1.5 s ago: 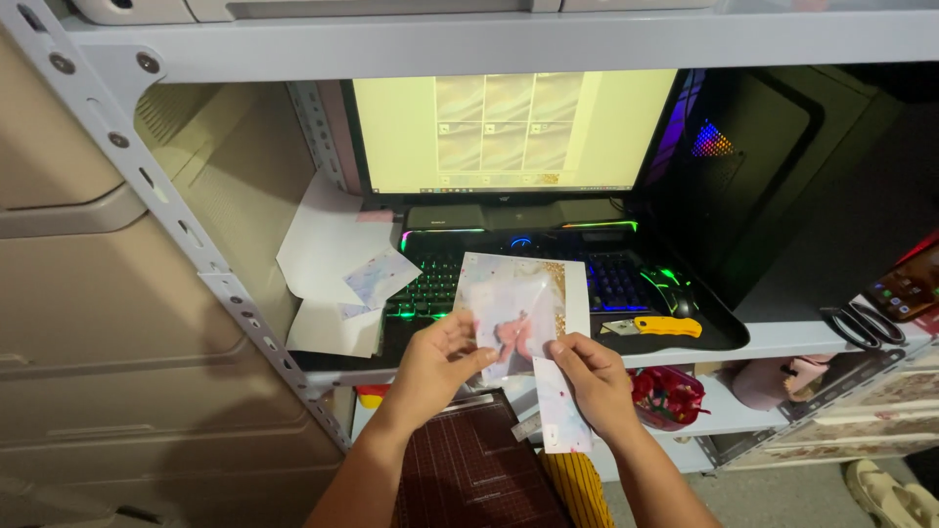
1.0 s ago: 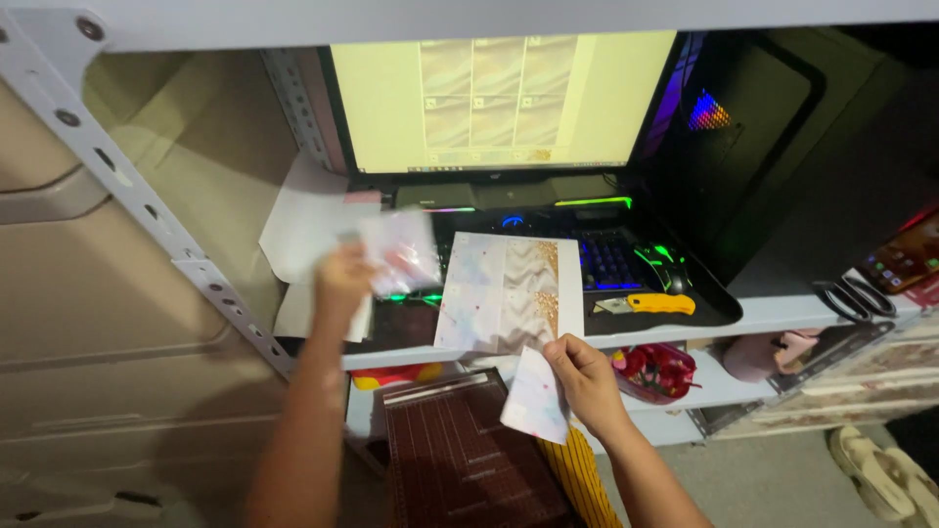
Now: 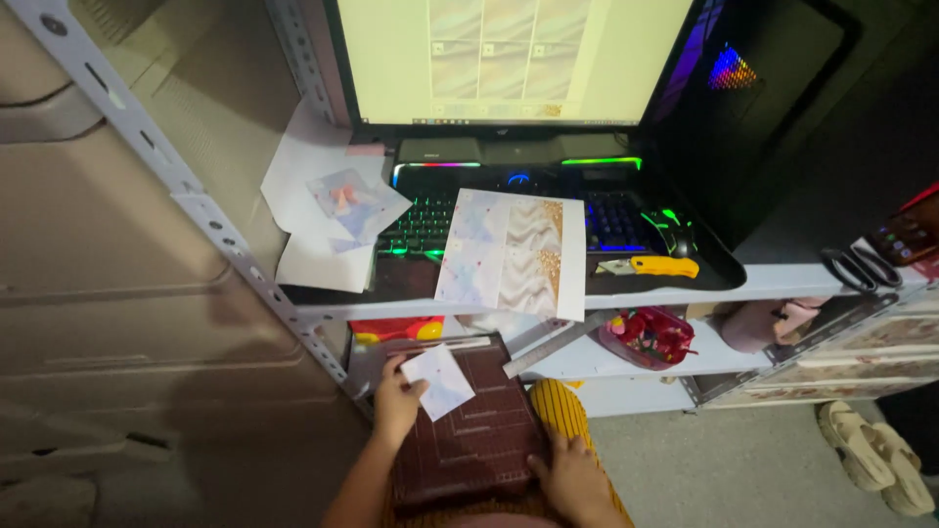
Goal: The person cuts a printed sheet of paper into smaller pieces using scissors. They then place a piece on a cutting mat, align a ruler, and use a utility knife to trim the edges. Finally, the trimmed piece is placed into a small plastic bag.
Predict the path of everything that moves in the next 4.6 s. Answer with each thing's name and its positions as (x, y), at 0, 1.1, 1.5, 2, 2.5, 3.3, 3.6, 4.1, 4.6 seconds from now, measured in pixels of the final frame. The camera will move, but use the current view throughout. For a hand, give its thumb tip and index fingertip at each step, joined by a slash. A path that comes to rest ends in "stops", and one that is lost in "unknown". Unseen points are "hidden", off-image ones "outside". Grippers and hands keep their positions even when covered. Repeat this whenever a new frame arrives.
small pastel printed card: (439, 381) (433, 420) (436, 441) (471, 451) (484, 442) (485, 449) (484, 450) (478, 448) (476, 453)
maroon gridded paper cutter board: (462, 425) (455, 403) (463, 433) (496, 441) (489, 421) stops
long steel ruler: (555, 345) (596, 332) (630, 373) (649, 489) (552, 403) (533, 377) (518, 394) (510, 387) (498, 376)
left hand: (425, 380)/(422, 371) (422, 410)/(400, 405) (419, 440)/(405, 424) (453, 450)/(426, 428) (471, 437)/(425, 384) (496, 490)/(489, 460) (495, 491)/(487, 459) (502, 482)/(485, 445) (487, 481)/(491, 460)
right hand: (529, 457)/(551, 423) (555, 342)/(557, 339) (592, 357)/(601, 358) (591, 437)/(613, 448) (540, 461)/(554, 467) (554, 470)/(555, 463) (561, 468)/(575, 436) (546, 473)/(563, 450) (545, 462)/(539, 437)

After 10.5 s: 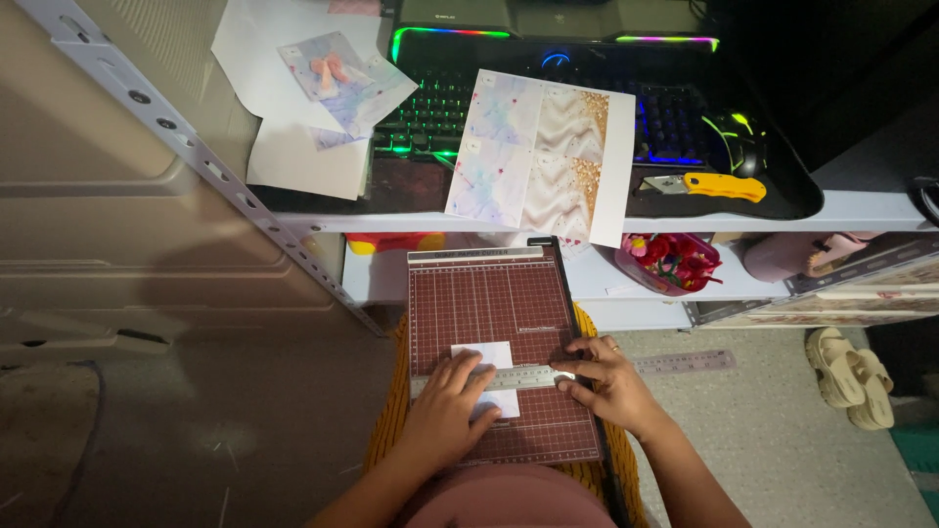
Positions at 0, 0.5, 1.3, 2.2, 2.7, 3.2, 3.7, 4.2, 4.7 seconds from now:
left hand: (499, 410)/(493, 368) (498, 408)/(492, 368) (484, 401)/(487, 365) (475, 413)/(500, 376) (472, 416)/(500, 376) stops

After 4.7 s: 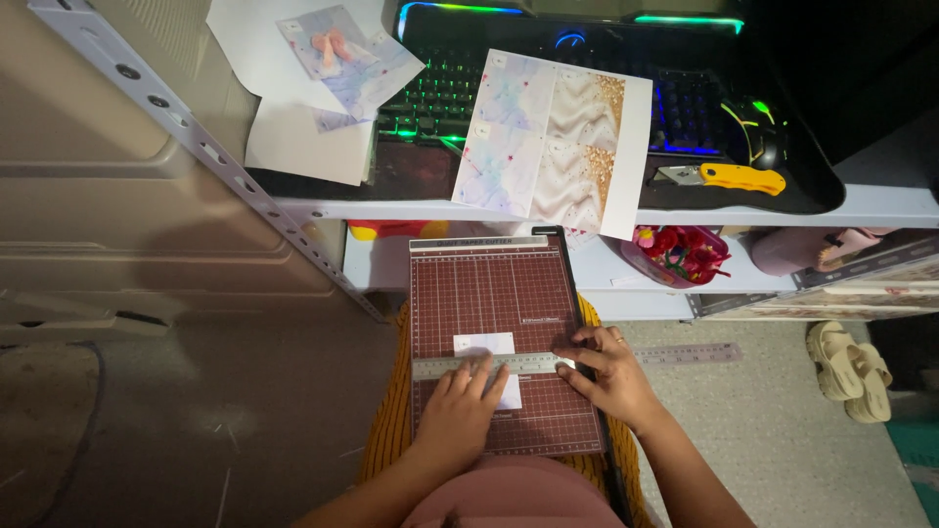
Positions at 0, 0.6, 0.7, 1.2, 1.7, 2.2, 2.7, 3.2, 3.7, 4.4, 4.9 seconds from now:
right hand: (560, 373)/(556, 352) (560, 373)/(555, 352) (559, 374)/(554, 352) (509, 374)/(502, 337) (513, 374)/(505, 339) stops

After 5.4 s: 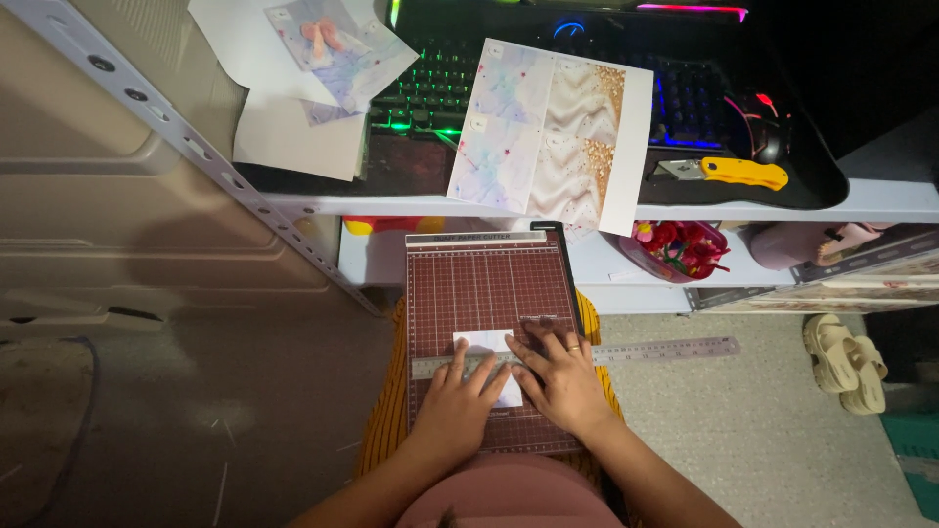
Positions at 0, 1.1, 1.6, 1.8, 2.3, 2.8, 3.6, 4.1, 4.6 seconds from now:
right hand: (514, 371)/(506, 339) (521, 382)/(509, 355) (521, 388)/(514, 360) (521, 393)/(512, 364) (519, 398)/(511, 368) (519, 398)/(512, 367) (519, 398)/(513, 368) (554, 358)/(562, 342) (591, 332)/(604, 354)

